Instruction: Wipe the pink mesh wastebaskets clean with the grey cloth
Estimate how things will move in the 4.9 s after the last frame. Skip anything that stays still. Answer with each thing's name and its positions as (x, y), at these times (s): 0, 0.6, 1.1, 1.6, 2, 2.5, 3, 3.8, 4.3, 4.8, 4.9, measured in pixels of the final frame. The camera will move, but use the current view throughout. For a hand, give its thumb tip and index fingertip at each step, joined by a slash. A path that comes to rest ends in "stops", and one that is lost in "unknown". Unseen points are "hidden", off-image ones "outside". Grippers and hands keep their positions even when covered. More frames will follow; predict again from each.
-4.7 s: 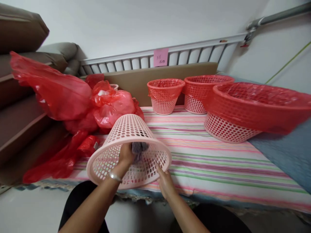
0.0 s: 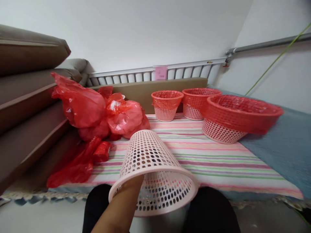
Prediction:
pink mesh wastebasket: hidden hidden (145, 174) (136, 176) (142, 173) (152, 165) (159, 177) (173, 193) (174, 190) (178, 195) (177, 194)
grey cloth: hidden hidden hidden (148, 196) (152, 178) (145, 179) (145, 179) (152, 214) outside (156, 214) (156, 210)

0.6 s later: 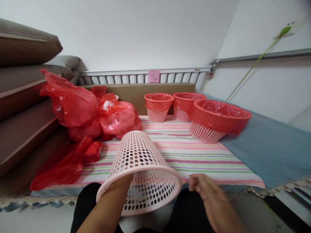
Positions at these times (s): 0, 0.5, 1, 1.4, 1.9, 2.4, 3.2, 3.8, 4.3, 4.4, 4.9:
pink mesh wastebasket: hidden (136, 173) (127, 174) (133, 171) (143, 164) (149, 174) (160, 187) (162, 184) (165, 188) stops
grey cloth: hidden hidden (137, 189) (141, 172) (134, 171) (134, 171) (139, 202) (143, 224) (144, 205) (144, 201) (145, 189)
right hand: (198, 185)/(191, 183) (161, 192)/(158, 184) (152, 184)/(149, 183) (157, 183)/(153, 177) (157, 185)/(153, 179) (159, 227)/(155, 228) unknown

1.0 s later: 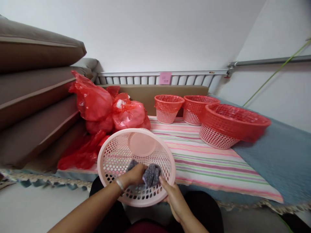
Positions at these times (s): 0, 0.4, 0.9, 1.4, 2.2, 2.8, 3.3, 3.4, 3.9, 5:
pink mesh wastebasket: (137, 165) (142, 164) (151, 158) (157, 167) (167, 178) (169, 176) (172, 179) (171, 178) (173, 179) (177, 174)
grey cloth: (148, 174) (153, 160) (148, 156) (148, 156) (151, 182) (153, 201) (153, 188) (153, 186) (154, 177) (163, 166)
left hand: (151, 182)/(152, 181) (149, 168)/(153, 156) (134, 204)/(134, 191) (136, 186)/(135, 175) (135, 171)/(139, 153) (136, 176)/(138, 161) (137, 185)/(147, 162) (136, 185)/(148, 162) (139, 178)/(150, 157) (146, 171)/(161, 153)
right hand: (159, 176)/(156, 175) (164, 176)/(160, 172) (163, 178)/(159, 174) (164, 213)/(160, 215) unknown

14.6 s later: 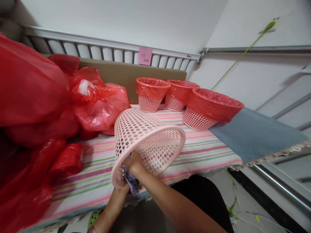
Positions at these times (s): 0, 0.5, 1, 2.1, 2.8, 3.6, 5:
pink mesh wastebasket: (145, 145) (151, 144) (144, 148) (146, 147) (146, 147) (146, 147) (149, 145)
grey cloth: (131, 179) (148, 153) (138, 178) (140, 155) (139, 171) (137, 183) (145, 164)
left hand: (134, 178)/(129, 164) (135, 176)/(126, 161) (143, 180)/(133, 170) (138, 177)/(129, 162) (142, 182)/(137, 168) (138, 185)/(133, 166) (133, 175)/(130, 164)
right hand: (123, 158)/(124, 154) (154, 152)/(151, 151) (134, 166)/(132, 161) (144, 160)/(139, 155) (137, 166)/(132, 156) (133, 170)/(128, 160) (142, 162)/(139, 155)

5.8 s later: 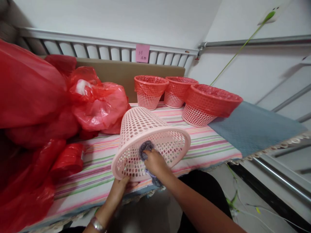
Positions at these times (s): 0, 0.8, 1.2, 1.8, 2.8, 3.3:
grey cloth: (148, 157) (150, 160) (134, 177) (151, 158) (148, 164) (145, 175)
left hand: (133, 173)/(126, 160) (129, 170)/(127, 160) (134, 177)/(127, 162) (130, 175)/(128, 162) (133, 174)/(133, 164) (131, 172)/(129, 163)
right hand: (147, 159)/(143, 151) (154, 162)/(148, 154) (131, 164)/(127, 155) (151, 160)/(147, 153) (149, 161)/(148, 147) (144, 165)/(140, 156)

